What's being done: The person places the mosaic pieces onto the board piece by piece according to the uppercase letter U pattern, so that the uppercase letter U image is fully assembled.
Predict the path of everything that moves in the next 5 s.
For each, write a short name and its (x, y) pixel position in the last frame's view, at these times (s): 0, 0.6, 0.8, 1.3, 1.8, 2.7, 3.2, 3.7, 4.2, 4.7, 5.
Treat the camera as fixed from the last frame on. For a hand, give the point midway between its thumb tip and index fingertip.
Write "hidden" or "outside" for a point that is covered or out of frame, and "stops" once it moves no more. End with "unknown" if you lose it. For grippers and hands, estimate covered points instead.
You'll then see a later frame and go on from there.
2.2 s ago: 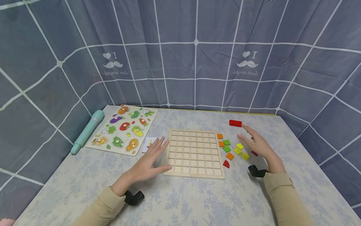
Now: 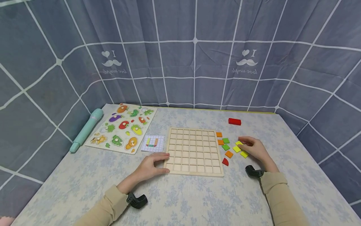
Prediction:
yellow square tile: (239, 144) (239, 143) (239, 143) (240, 142) (227, 129) (180, 134) stops
right hand: (237, 141) (238, 142) (237, 141) (238, 141) (224, 129) (176, 133) (176, 135) (176, 135) (188, 130) (217, 131) (233, 133)

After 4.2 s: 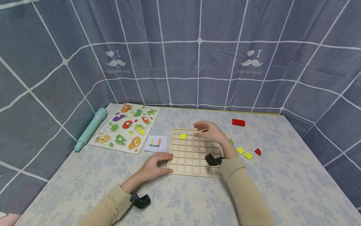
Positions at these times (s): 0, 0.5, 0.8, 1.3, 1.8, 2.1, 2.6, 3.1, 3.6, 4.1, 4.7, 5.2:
yellow square tile: (240, 150) (240, 150) (240, 150) (240, 150) (240, 150) (240, 150) (240, 150) (239, 149) (236, 141) (210, 134) (186, 138) (183, 141)
right hand: (192, 130) (221, 132) (237, 134) (242, 140) (240, 146) (239, 148) (238, 149) (237, 148) (234, 141) (209, 134) (183, 139) (180, 142)

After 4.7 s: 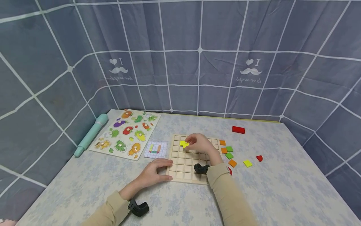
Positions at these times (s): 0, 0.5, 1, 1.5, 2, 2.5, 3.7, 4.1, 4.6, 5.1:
yellow square tile: (248, 163) (248, 163) (248, 163) (248, 163) (248, 163) (248, 163) (248, 162) (247, 162) (240, 153) (208, 140)
right hand: (183, 145) (180, 148) (180, 148) (181, 148) (191, 145) (229, 145) (244, 162) (243, 161) (236, 151) (204, 140)

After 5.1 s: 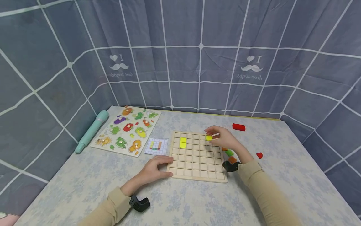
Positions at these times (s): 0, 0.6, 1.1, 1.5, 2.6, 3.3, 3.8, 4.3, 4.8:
yellow square tile: (209, 137) (183, 144) (183, 148) stops
right hand: (205, 137) (180, 142) (178, 148) (178, 150) (192, 139) (227, 152) (227, 165) (226, 168) (226, 168)

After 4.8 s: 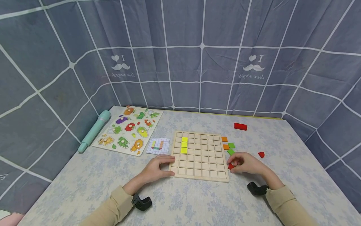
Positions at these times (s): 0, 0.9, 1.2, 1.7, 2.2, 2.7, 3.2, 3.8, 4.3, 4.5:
red quarter-circle tile: (231, 166) (231, 164) (226, 160) (200, 154) (185, 153) (183, 155) stops
right hand: (228, 168) (228, 166) (223, 161) (199, 153) (184, 153) (181, 153) (180, 155) (183, 152) (210, 146) (222, 145)

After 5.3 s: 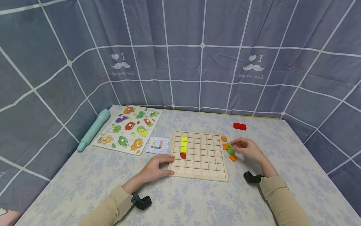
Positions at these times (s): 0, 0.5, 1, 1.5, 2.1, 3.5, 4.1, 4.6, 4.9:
green square tile: (231, 151) (231, 151) (230, 151) (230, 151) (231, 149) (193, 148) (190, 156) stops
right hand: (230, 146) (230, 149) (228, 151) (228, 151) (229, 149) (190, 149) (187, 156) stops

